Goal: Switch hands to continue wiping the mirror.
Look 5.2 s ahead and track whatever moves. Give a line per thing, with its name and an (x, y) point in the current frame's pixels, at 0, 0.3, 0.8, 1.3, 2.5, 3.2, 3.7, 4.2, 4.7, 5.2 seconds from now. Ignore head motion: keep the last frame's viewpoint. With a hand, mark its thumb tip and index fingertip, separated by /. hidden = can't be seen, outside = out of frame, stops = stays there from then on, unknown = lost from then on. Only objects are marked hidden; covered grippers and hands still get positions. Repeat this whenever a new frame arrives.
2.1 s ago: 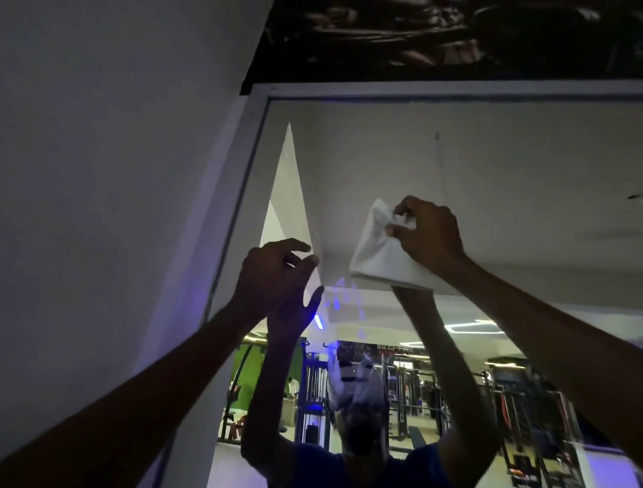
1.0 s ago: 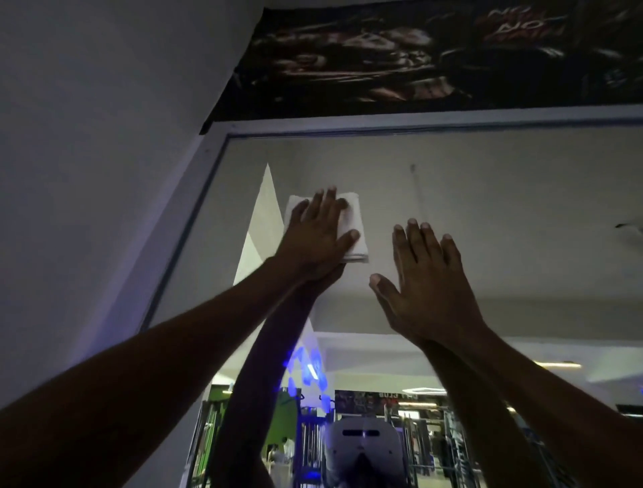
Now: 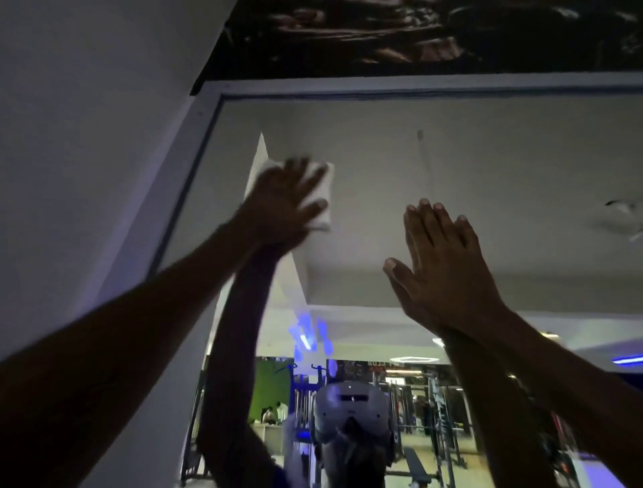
folded white cloth: (296, 195) (291, 224) (436, 249) (358, 199) (399, 306) (238, 329) (315, 410) (183, 321) (301, 369) (280, 393)
left hand: (325, 205)/(320, 172) (335, 230)/(311, 196) (475, 272)/(480, 227) (401, 199)/(390, 166) (434, 337)/(453, 292) (276, 322)/(260, 274) (369, 465)/(392, 399) (231, 312)/(222, 272) (351, 407)/(349, 335) (321, 398)/(309, 339)
right hand: (389, 255)/(412, 210) (406, 298)/(428, 243) (452, 343)/(493, 284) (455, 346)/(499, 286) (485, 393)/(540, 322) (415, 423)/(462, 335) (422, 450)/(462, 358) (426, 482)/(466, 382) stops

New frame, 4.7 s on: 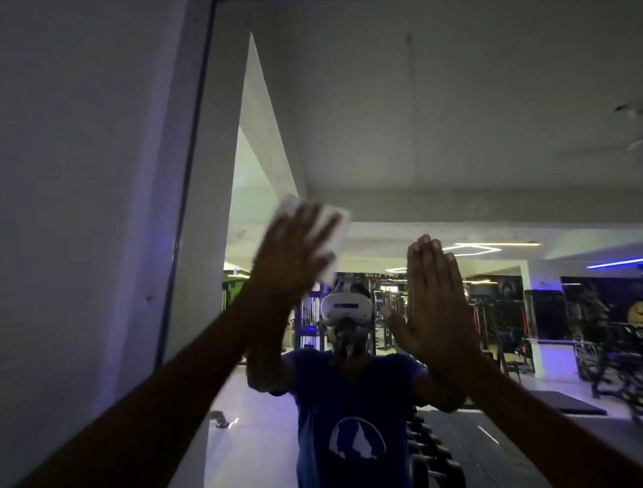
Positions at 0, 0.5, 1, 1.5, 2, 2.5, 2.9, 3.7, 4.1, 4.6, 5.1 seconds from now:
folded white cloth: (306, 237) (293, 258) (245, 261) (312, 341) (272, 332) (213, 319) (268, 301) (326, 264) (286, 259) (238, 238) (205, 354)
left hand: (339, 259)/(339, 216) (320, 260)/(311, 223) (270, 270)/(257, 237) (336, 359)/(341, 312) (291, 332)/(271, 291) (243, 311)/(214, 280) (297, 294)/(273, 262) (355, 275)/(347, 230) (318, 278)/(318, 236) (259, 242)/(248, 206) (231, 342)/(202, 310)
right hand: (385, 298)/(419, 247) (384, 301)/(419, 248) (377, 332)/(408, 275) (377, 334)/(408, 279) (378, 337)/(407, 284) (377, 338)/(407, 284) (376, 338)/(407, 284) (377, 308)/(408, 252) (379, 308)/(408, 253) (332, 330)/(354, 275) (342, 370)/(363, 315)

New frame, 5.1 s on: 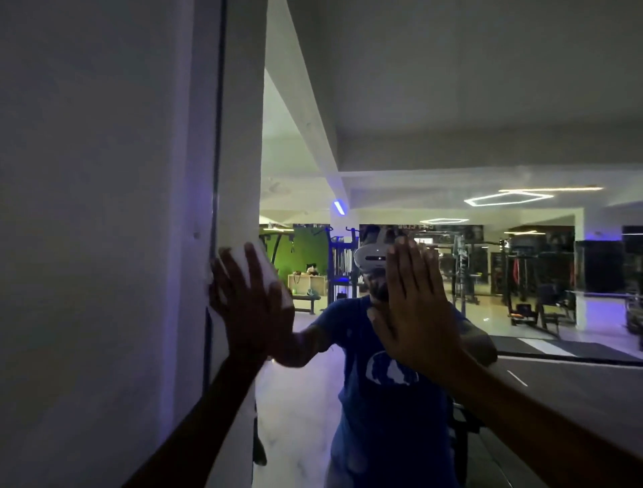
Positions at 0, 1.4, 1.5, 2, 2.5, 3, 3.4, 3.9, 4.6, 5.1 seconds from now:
folded white cloth: (248, 284) (336, 248) (436, 282) (416, 225) (388, 176) (388, 146) (405, 135) (482, 158) (510, 127) (508, 160)
left hand: (270, 274)/(243, 246) (370, 236)/(339, 201) (475, 310)/(480, 264) (461, 237)/(453, 193) (429, 174)/(411, 137) (424, 128)/(392, 99) (442, 127)/(419, 94) (519, 143)/(490, 104) (555, 119)/(545, 75) (565, 143)/(532, 109)
right hand: (373, 300)/(394, 249) (505, 311)/(537, 261) (510, 297)/(539, 245) (516, 296)/(553, 242) (562, 268)/(607, 217) (566, 270)/(598, 220) (599, 258)/(633, 204) (599, 263)/(632, 207) outside outside

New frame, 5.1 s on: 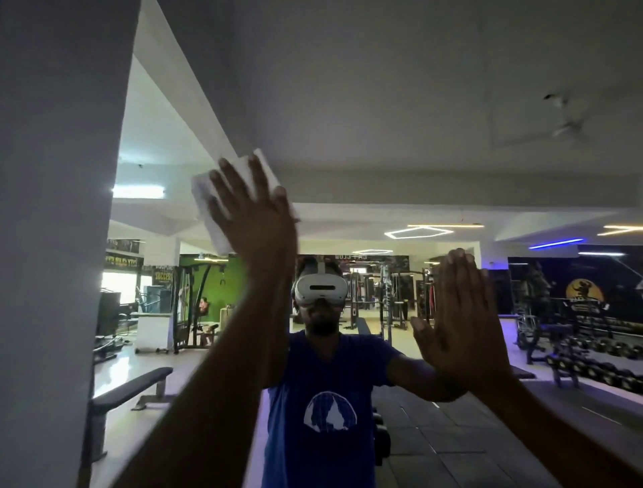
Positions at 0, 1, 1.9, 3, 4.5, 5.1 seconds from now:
folded white cloth: (241, 199) (337, 317) (313, 317) (186, 364) outside outside
left hand: (286, 186)/(260, 154) (372, 337)/(375, 292) (347, 337)/(354, 292) (225, 377)/(217, 326) outside outside
right hand: (416, 310)/(446, 261) (399, 363)/(435, 309) (376, 374)/(412, 320) (265, 396)/(295, 337) (107, 442)/(143, 380) (128, 483)/(152, 417)

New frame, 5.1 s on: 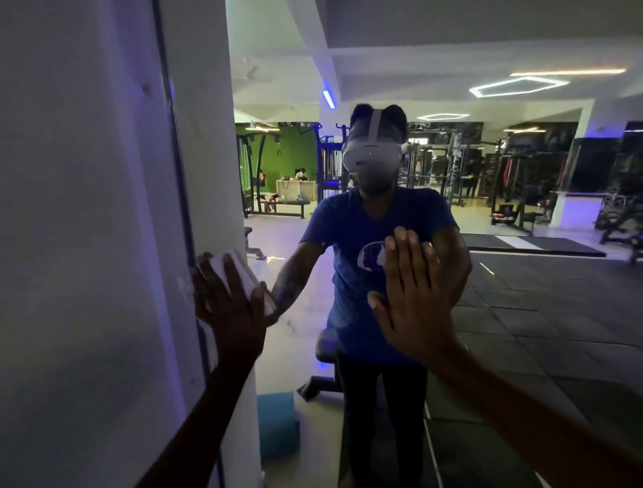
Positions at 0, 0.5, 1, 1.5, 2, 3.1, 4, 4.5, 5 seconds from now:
folded white cloth: (228, 288) (245, 213) (234, 268) (233, 294) (248, 338) (236, 316) (236, 295) (235, 275) (242, 300)
left hand: (252, 283)/(219, 257) (299, 228)/(256, 183) (261, 264)/(231, 234) (245, 285)/(205, 269) (255, 325)/(219, 321) (250, 311)/(215, 301) (261, 281)/(221, 269) (246, 267)/(213, 252) (266, 294)/(230, 282)
right hand: (375, 284)/(396, 237) (423, 288)/(460, 240) (416, 297)/(457, 253) (412, 342)/(448, 301) (392, 377)/(427, 336) (373, 356)/(398, 314) (373, 354)/(395, 313) (385, 347)/(410, 305) (394, 347)/(419, 306)

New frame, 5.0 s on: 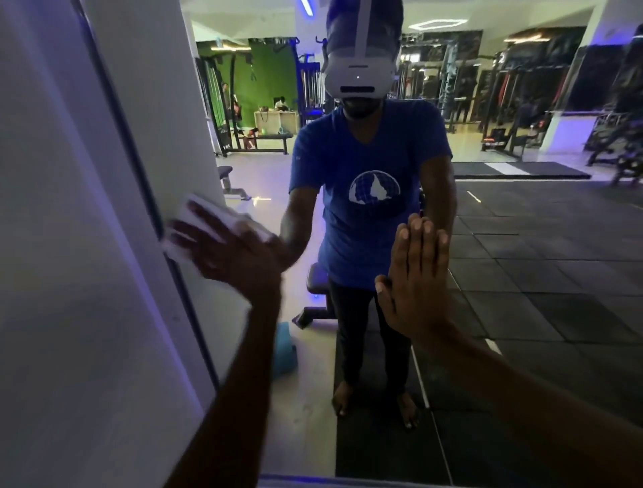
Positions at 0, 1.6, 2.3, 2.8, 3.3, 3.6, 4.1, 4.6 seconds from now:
folded white cloth: (216, 231) (333, 341) (350, 330) (366, 337) (350, 313) (449, 263) (420, 191) (391, 190)
left hand: (242, 224)/(199, 213) (348, 329)/(311, 325) (364, 330)/(332, 316) (383, 335)/(340, 331) (359, 303)/(316, 307) (484, 276)/(467, 236) (448, 199)/(435, 156) (425, 170)/(375, 146)
right hand: (382, 270)/(409, 226) (401, 370)/(417, 330) (513, 370)/(543, 327) (510, 371)/(551, 326) (527, 373)/(555, 325) (530, 292)/(583, 245) (540, 273)/(592, 221) (545, 262)/(597, 211)

